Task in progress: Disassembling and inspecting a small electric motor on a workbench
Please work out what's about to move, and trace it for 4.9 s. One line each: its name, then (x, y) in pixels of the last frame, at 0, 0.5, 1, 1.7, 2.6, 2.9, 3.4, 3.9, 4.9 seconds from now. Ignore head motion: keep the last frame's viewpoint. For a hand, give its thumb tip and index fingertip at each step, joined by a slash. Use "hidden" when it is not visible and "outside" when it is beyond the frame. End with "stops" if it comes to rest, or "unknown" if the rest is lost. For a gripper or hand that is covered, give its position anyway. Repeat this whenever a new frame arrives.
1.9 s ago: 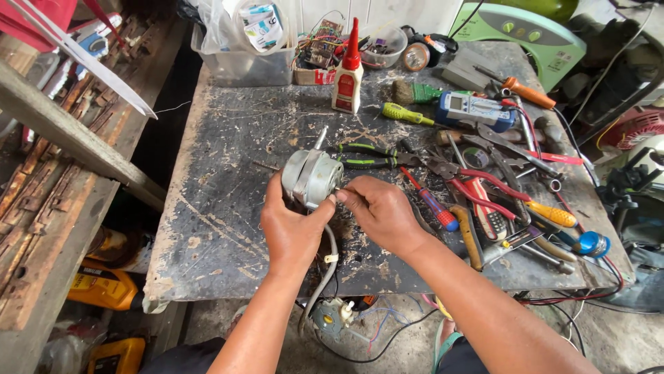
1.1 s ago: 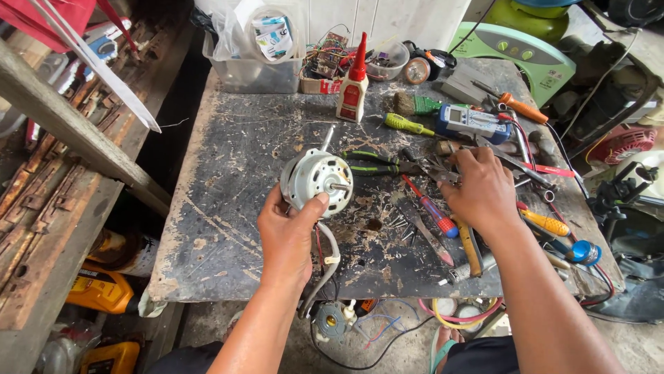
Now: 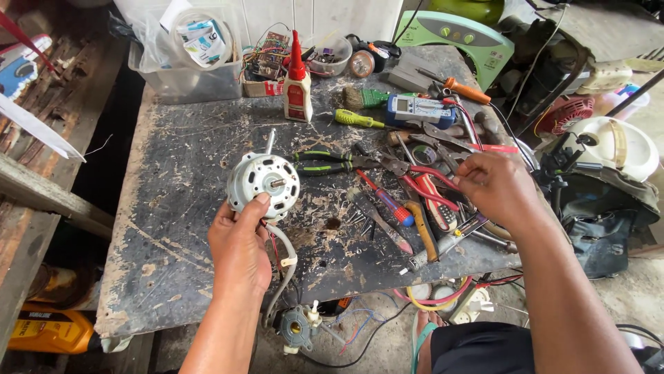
small silver electric motor: (264, 186) (264, 187) (265, 188) (271, 191) (259, 195) (254, 196) (258, 191) stops
green and black handled pliers: (334, 162) (334, 162) (334, 162) (334, 162) (334, 162) (334, 162) (331, 144) (365, 141) (389, 93)
red handled pliers: (421, 180) (421, 180) (409, 176) (398, 146) (352, 125) (368, 133) (350, 141) stops
left hand: (265, 198)/(248, 188) (271, 199)/(252, 193) (268, 200)/(254, 197) (278, 202)/(256, 196) (266, 205)/(249, 198) (261, 204)/(243, 198) (253, 203)/(254, 203) (251, 198)/(265, 200) (278, 208)/(250, 185)
right hand: (462, 183)/(458, 179) (415, 212)/(423, 172) (421, 204)/(424, 174) (406, 147)/(411, 133) (383, 127)/(384, 113) (404, 136)/(396, 119) (349, 167)/(352, 139) (373, 164)/(387, 149) (369, 140)/(397, 90)

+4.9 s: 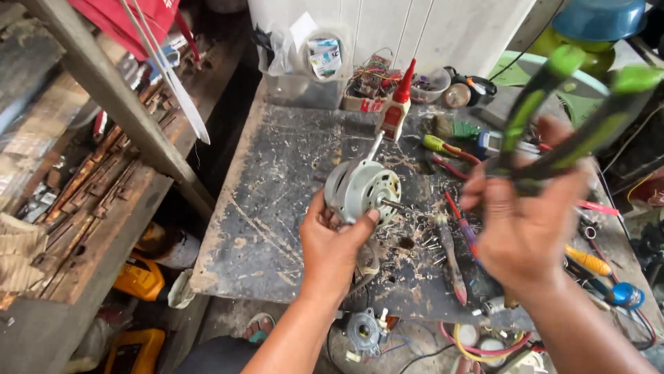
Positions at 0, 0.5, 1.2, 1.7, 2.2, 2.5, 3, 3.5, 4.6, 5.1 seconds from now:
small silver electric motor: (363, 192) (368, 199) (352, 188) (346, 189) (375, 201) (393, 208) (394, 221) (412, 231) (371, 202) (369, 199)
green and black handled pliers: (555, 135) (405, 157) (419, 221) (404, 207) (439, 139) (540, 83) (421, 177) (395, 162) (431, 195) (452, 160)
left hand: (378, 215)/(351, 188) (380, 217)/(358, 192) (340, 195)/(349, 194) (336, 198)/(347, 190) (382, 236)/(351, 180) (389, 242)/(373, 188) (399, 254)/(379, 202) (386, 243)/(418, 235) (388, 228)/(347, 186) (380, 222)/(343, 189)
right hand: (496, 172)/(541, 131) (431, 216)/(419, 164) (404, 264)/(427, 240) (405, 243)/(417, 229) (464, 193)/(477, 163) (513, 157)/(538, 136) (454, 225)/(458, 196) (420, 170)/(420, 145) (447, 246)/(454, 224) (463, 212)/(468, 197)

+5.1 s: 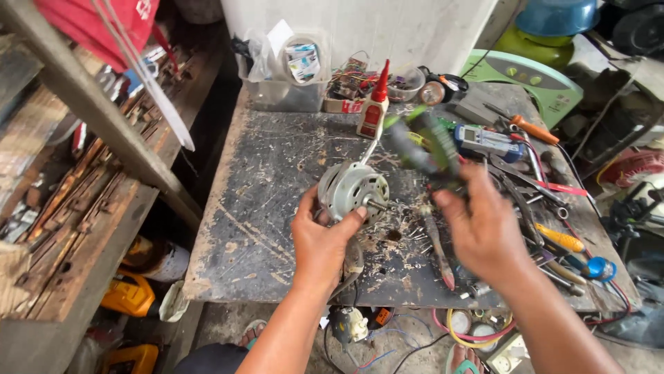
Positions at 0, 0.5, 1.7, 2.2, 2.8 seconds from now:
small silver electric motor: (354, 192) (344, 190) (342, 197) stops
green and black handled pliers: (427, 149) (410, 158) (421, 161) stops
left hand: (366, 213)/(328, 185) (331, 194)/(339, 195) (311, 199)/(345, 200) (310, 199)/(353, 202) (311, 199)/(356, 198)
right hand: (442, 197)/(446, 183) (429, 184)/(426, 171) (398, 204)/(398, 195) (407, 178)/(403, 218) (404, 198)/(401, 202)

